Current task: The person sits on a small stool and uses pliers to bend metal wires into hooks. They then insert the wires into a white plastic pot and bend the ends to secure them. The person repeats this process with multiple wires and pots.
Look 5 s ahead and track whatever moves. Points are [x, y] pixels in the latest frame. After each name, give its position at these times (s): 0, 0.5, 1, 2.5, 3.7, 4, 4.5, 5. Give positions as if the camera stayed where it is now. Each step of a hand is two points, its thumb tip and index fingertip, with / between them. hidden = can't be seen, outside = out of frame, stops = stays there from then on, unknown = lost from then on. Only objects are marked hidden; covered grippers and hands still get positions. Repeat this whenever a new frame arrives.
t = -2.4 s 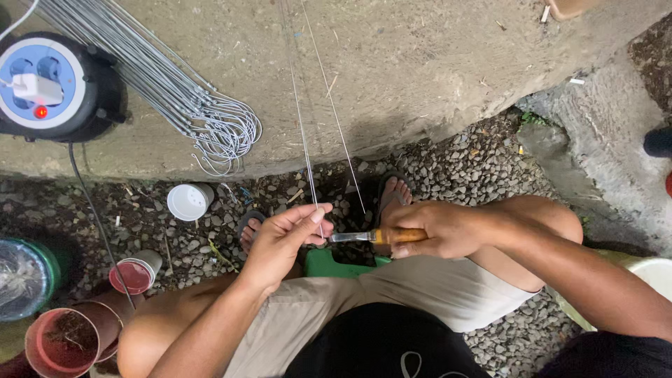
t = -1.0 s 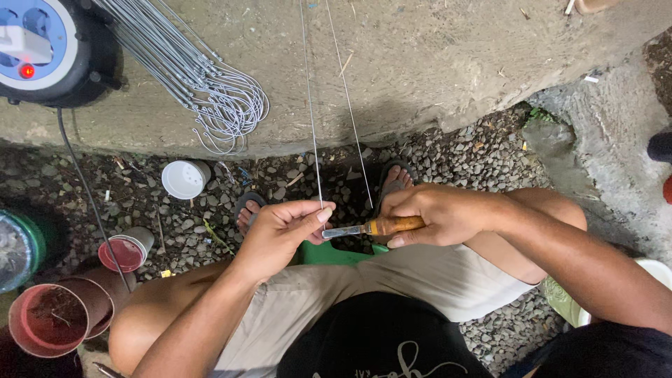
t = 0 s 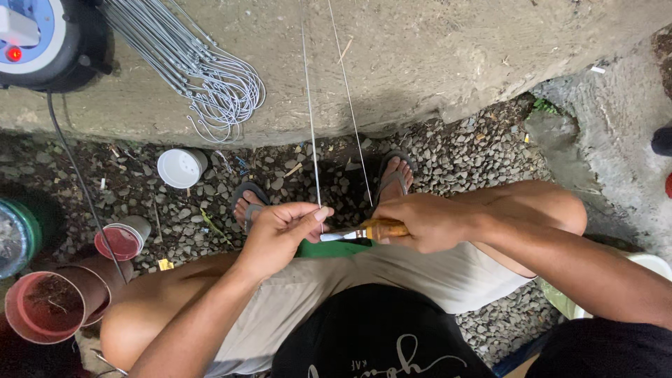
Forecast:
yellow-handled pliers: [370, 231] [369, 228] [373, 221] [390, 59] [400, 61] [400, 61] [400, 61] [402, 67]
three-strand metal wire hanger: [314, 110] [314, 113] [313, 113] [312, 88] [326, 88] [311, 99] [313, 113] [312, 124]
left hand: [321, 215]/[330, 212] [324, 217]/[333, 215] [326, 221]/[335, 213] [323, 221]/[325, 203] [296, 196]/[300, 188] [285, 191]/[272, 181] [326, 212]/[336, 202] [324, 215]/[333, 206]
right hand: [381, 244]/[378, 230] [387, 238]/[380, 206] [393, 214]/[387, 192] [374, 83]/[403, 46] [337, 164]/[329, 166] [317, 179]/[308, 183] [362, 103]/[388, 87] [396, 77]/[419, 60]

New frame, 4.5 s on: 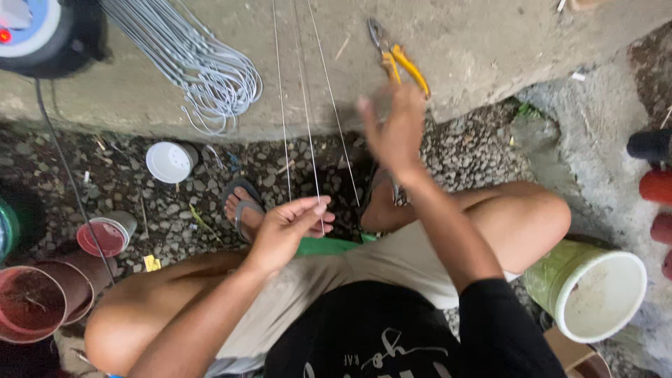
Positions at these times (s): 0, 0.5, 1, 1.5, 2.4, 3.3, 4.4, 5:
yellow-handled pliers: [395, 61] [395, 69] [382, 228] [373, 236] [368, 238] [368, 221] [401, 58] [401, 58]
three-strand metal wire hanger: [308, 110] [306, 121] [306, 130] [310, 133] [309, 131] [305, 123] [302, 98] [317, 97]
left hand: [319, 209]/[329, 200] [317, 212]/[326, 203] [320, 225]/[325, 209] [323, 225]/[330, 211] [318, 216]/[326, 213] [320, 216]/[328, 208] [329, 222]/[328, 207] [298, 204]/[304, 191]
right hand: [356, 102]/[382, 87] [389, 79]/[412, 62] [396, 250]/[397, 244] [390, 255]/[396, 245] [384, 253]/[383, 242] [386, 208]/[381, 193] [337, 164]/[351, 152] [372, 148]/[361, 157]

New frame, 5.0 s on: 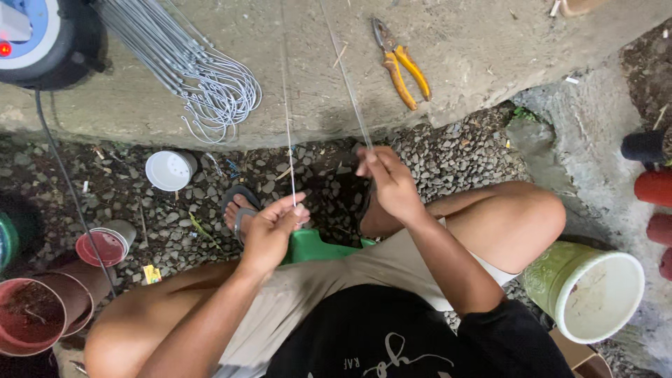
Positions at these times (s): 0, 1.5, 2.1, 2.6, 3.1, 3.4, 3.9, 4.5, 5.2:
yellow-handled pliers: [398, 63] [410, 168] [378, 246] [376, 245] [374, 246] [373, 247] [375, 235] [377, 224] [395, 106]
three-strand metal wire hanger: [315, 103] [315, 135] [316, 141] [316, 141] [314, 139] [316, 138] [314, 136] [316, 134] [318, 112]
left hand: [298, 210]/[303, 197] [325, 234]/[334, 218] [328, 235]/[334, 218] [329, 235]/[334, 217] [325, 228]/[332, 218] [323, 225]/[332, 218] [327, 230]/[335, 222] [330, 230]/[337, 218] [345, 227]/[346, 207]
right hand: [371, 153]/[359, 162] [412, 191]/[423, 166] [395, 269]/[390, 259] [394, 268]/[394, 256] [384, 269]/[376, 237] [378, 258]/[382, 240] [390, 227]/[388, 208] [389, 200]/[388, 197] [385, 123]/[399, 109]

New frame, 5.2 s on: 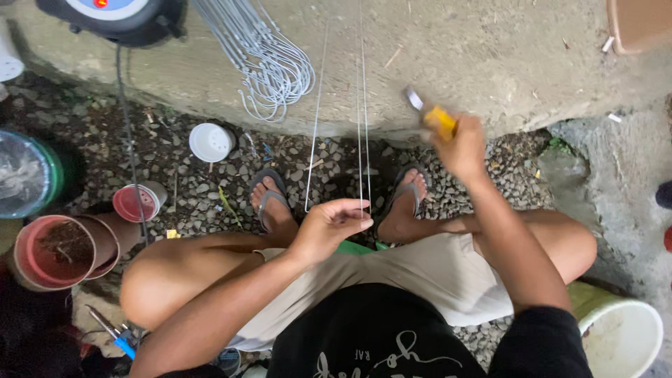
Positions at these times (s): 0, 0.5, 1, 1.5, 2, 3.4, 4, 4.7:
yellow-handled pliers: [434, 116] [450, 68] stops
three-strand metal wire hanger: [358, 110] [356, 86] [356, 93] [365, 93] [376, 96] [370, 99] [362, 121] [352, 138]
small white plastic pot: [211, 142] [211, 142] [211, 142] [211, 142] [211, 142] [213, 151] [178, 175] [360, 245]
left hand: [365, 225]/[369, 206] [359, 212]/[362, 198] [313, 215]/[304, 169] [214, 143]/[205, 148] [206, 149]/[202, 148] [197, 157]/[220, 154] [149, 213]/[145, 212] [338, 250]/[346, 237]
right hand: [420, 132]/[436, 121] [390, 128]/[392, 118] [357, 193]/[350, 192] [368, 201]/[361, 202] [378, 209]/[371, 213] [371, 211]/[364, 212] [370, 207]/[360, 201] [350, 238]/[355, 225]

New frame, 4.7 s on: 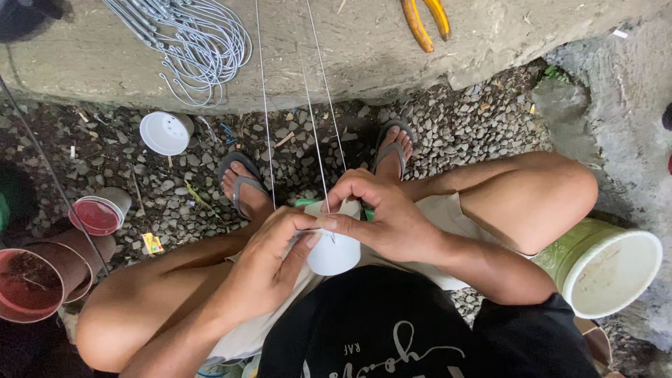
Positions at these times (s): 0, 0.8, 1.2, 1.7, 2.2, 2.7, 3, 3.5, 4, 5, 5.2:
three-strand metal wire hanger: [311, 110] [311, 110] [311, 110] [309, 115] [314, 117] [321, 118] [324, 118] [321, 117] [324, 115] [315, 114] [319, 109]
small white plastic pot: [333, 242] [326, 242] [324, 242] [323, 246] [319, 244] [328, 242] [331, 245] stops
left hand: [316, 240]/[322, 225] [319, 242]/[324, 225] [319, 241]/[326, 225] [331, 251]/[330, 232] [338, 251]/[324, 238] [331, 251]/[329, 235] stops
right hand: [327, 225]/[331, 209] [327, 227]/[331, 215] [328, 225]/[331, 216] [329, 229]/[330, 221] [335, 244]/[339, 229] [344, 243]/[350, 238] [349, 240]/[353, 235] [347, 238]/[351, 232] [349, 237]/[351, 231] [340, 238]/[349, 231] [342, 235]/[348, 219]

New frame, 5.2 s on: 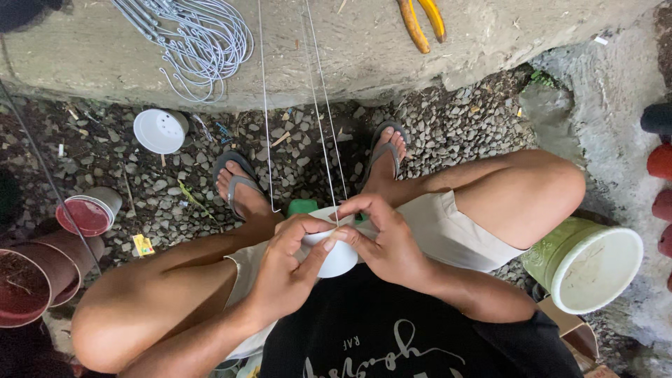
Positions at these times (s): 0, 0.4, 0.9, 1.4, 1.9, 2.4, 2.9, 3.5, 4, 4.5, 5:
yellow-handled pliers: [418, 8] [418, 8] [422, 9] [424, 10] [371, 204] [359, 212] [362, 218] [364, 208] [371, 210] [368, 209] [364, 213]
three-strand metal wire hanger: [317, 108] [303, 101] [305, 120] [308, 120] [305, 130] [309, 129] [306, 133] [307, 129] stops
small white plastic pot: [331, 245] [325, 251] [324, 255] [326, 257] [325, 259] [325, 261] [326, 264] [325, 254] stops
left hand: [332, 244]/[332, 231] [328, 246]/[319, 236] [328, 260]/[317, 248] [327, 261]/[326, 244] [322, 260]/[321, 242] [324, 259]/[323, 242] [327, 255]/[322, 253] [325, 243]/[321, 243] [323, 240]/[322, 238] [323, 237]/[320, 235] [319, 235]/[320, 238]
right hand: [340, 233]/[345, 217] [333, 224]/[331, 216] unknown

